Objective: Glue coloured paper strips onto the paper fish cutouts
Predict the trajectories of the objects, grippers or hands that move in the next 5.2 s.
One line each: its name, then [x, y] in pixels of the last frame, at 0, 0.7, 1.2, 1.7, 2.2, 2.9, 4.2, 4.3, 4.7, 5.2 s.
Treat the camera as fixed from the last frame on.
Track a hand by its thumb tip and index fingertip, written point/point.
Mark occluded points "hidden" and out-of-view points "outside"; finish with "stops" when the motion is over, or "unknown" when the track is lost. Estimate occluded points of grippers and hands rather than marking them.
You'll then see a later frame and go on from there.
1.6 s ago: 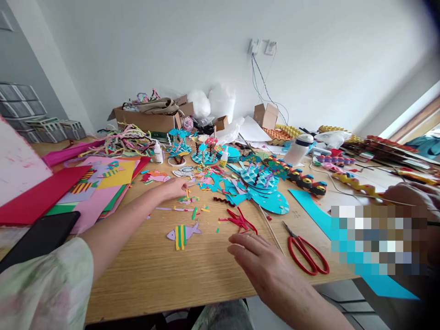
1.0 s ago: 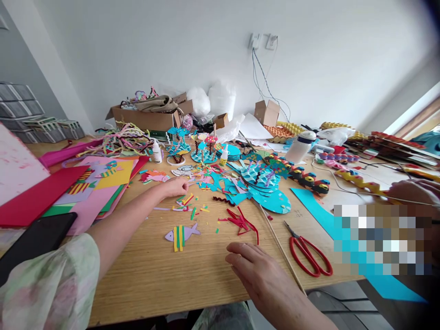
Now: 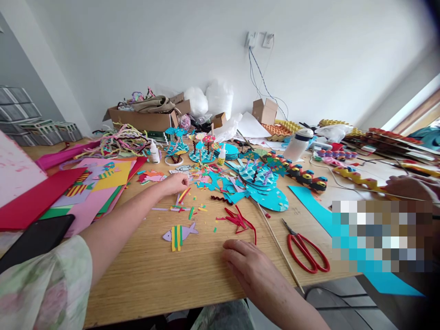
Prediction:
yellow paper strip: [181, 194] [185, 183] [176, 182] [182, 185] [188, 201] [181, 232] [182, 233] [182, 233] [181, 235] [183, 238]
thin red paper strip: [184, 195] [188, 183] [187, 185] [190, 191] stops
left hand: [186, 189]/[186, 190] [188, 179]/[192, 175] [181, 183]/[184, 180] [177, 184]/[175, 181] [190, 199]/[186, 199] [183, 220]/[181, 225] stops
right hand: [233, 261]/[222, 266] [191, 186]/[189, 188] [189, 190]/[188, 193] [198, 191]/[191, 188] [190, 209]/[188, 212] [189, 243]/[187, 245] [189, 246]/[188, 249] [189, 246]/[188, 250] [187, 247]/[187, 251] [185, 276]/[187, 274]

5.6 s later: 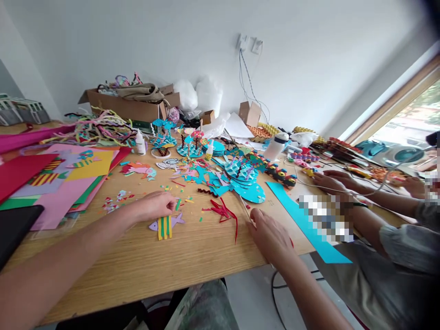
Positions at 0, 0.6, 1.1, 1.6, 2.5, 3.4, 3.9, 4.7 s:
wooden stick: [250, 218] [249, 207] [188, 183] [176, 188] [173, 184] [172, 184] [187, 184] [183, 196]
left hand: [168, 212]/[168, 216] [159, 217]/[169, 219] [165, 248]/[171, 235] [168, 251]/[173, 235] [168, 251]/[173, 235] [168, 249]/[173, 236] [155, 238]/[169, 226] [165, 216]/[172, 217]
right hand: [251, 220]/[251, 221] [247, 202]/[243, 192] [177, 200]/[175, 207] [169, 208]/[169, 216] [169, 201]/[169, 207] [170, 196]/[169, 200] [177, 200]/[176, 206] [173, 210]/[169, 216]

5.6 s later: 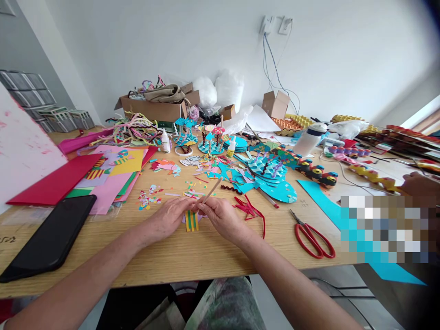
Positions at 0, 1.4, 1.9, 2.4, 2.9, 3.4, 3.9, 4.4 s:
wooden stick: [210, 193] [208, 203] [275, 205] [306, 238] [294, 235] [288, 215] stops
left hand: [186, 209]/[198, 205] [185, 210]/[197, 209] [183, 211]/[199, 207] [175, 214]/[186, 214] [166, 227]/[178, 221] [169, 233]/[181, 217] stops
right hand: [197, 205]/[191, 211] [199, 213]/[195, 220] [237, 196]/[229, 198] [293, 222]/[273, 211] [285, 219]/[267, 215] [232, 206]/[226, 208] [223, 197]/[218, 196] [210, 196]/[204, 193]

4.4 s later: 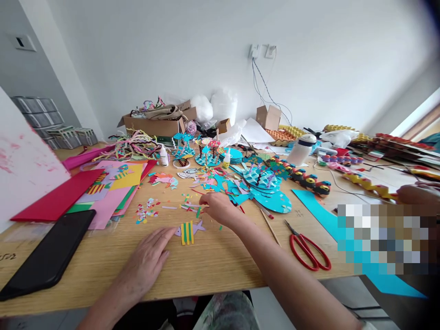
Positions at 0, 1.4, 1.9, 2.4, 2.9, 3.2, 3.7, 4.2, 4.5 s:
green paper strip: [199, 212] [202, 203] [209, 204] [210, 207] [208, 210] [207, 216] [195, 228] stops
left hand: [165, 247]/[178, 230] [201, 204]/[204, 201] [205, 203]/[203, 206] [206, 209]/[206, 210] [206, 207]/[201, 212] [207, 213]/[204, 217] [195, 220]/[194, 224] stops
right hand: [206, 208]/[201, 205] [207, 207]/[205, 205] [215, 214]/[217, 207] [216, 213]/[216, 216] [220, 219]/[213, 216] [213, 224]/[210, 227] [201, 234]/[198, 237] [197, 234]/[194, 238] [198, 234]/[194, 238]

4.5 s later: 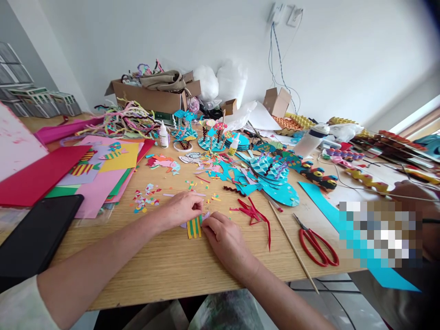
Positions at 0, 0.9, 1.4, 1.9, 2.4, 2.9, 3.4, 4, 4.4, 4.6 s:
wooden stick: [291, 243] [291, 243] [291, 243] [291, 243] [291, 243] [297, 230] [254, 267] [240, 197] [217, 189] [214, 189]
left hand: [199, 210]/[199, 214] [198, 210]/[199, 214] [198, 210]/[199, 214] [197, 211]/[200, 214] [201, 193]/[203, 195] [251, 259]/[245, 251] [249, 252]/[240, 252] [185, 238]/[200, 232] [195, 236]/[202, 228] [194, 237]/[200, 228]
right hand: [205, 226]/[201, 230] [204, 227]/[200, 230] [204, 226]/[200, 230] [205, 235]/[200, 237] [287, 236]/[286, 237] [299, 237]/[295, 234] [264, 278]/[253, 274] [225, 204]/[220, 210] [208, 201]/[206, 209] [205, 205]/[204, 212]

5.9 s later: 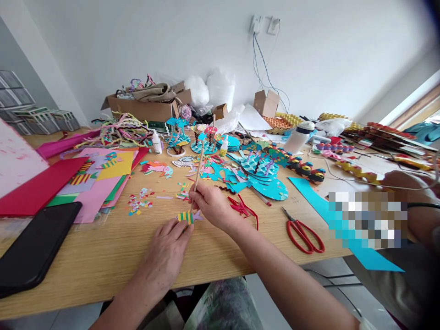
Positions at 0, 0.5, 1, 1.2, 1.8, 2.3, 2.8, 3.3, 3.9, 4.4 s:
wooden stick: [197, 181] [195, 182] [200, 179] [196, 186] [195, 181] [234, 182] [297, 236] [275, 215] stops
left hand: [181, 236]/[193, 227] [183, 236]/[192, 229] [177, 242]/[187, 234] [179, 242]/[189, 231] [185, 242]/[192, 230] [184, 241]/[192, 231] [194, 206]/[195, 211] [197, 199]/[203, 203] [196, 195]/[200, 198] [198, 195]/[203, 195]
right hand: [192, 194]/[191, 201] [191, 195]/[190, 202] [193, 194]/[192, 202] [191, 199]/[190, 207] [191, 193]/[190, 200] [219, 183]/[214, 186] [286, 221]/[266, 216] [269, 210]/[256, 210] [213, 199]/[210, 199] [212, 198]/[210, 199]

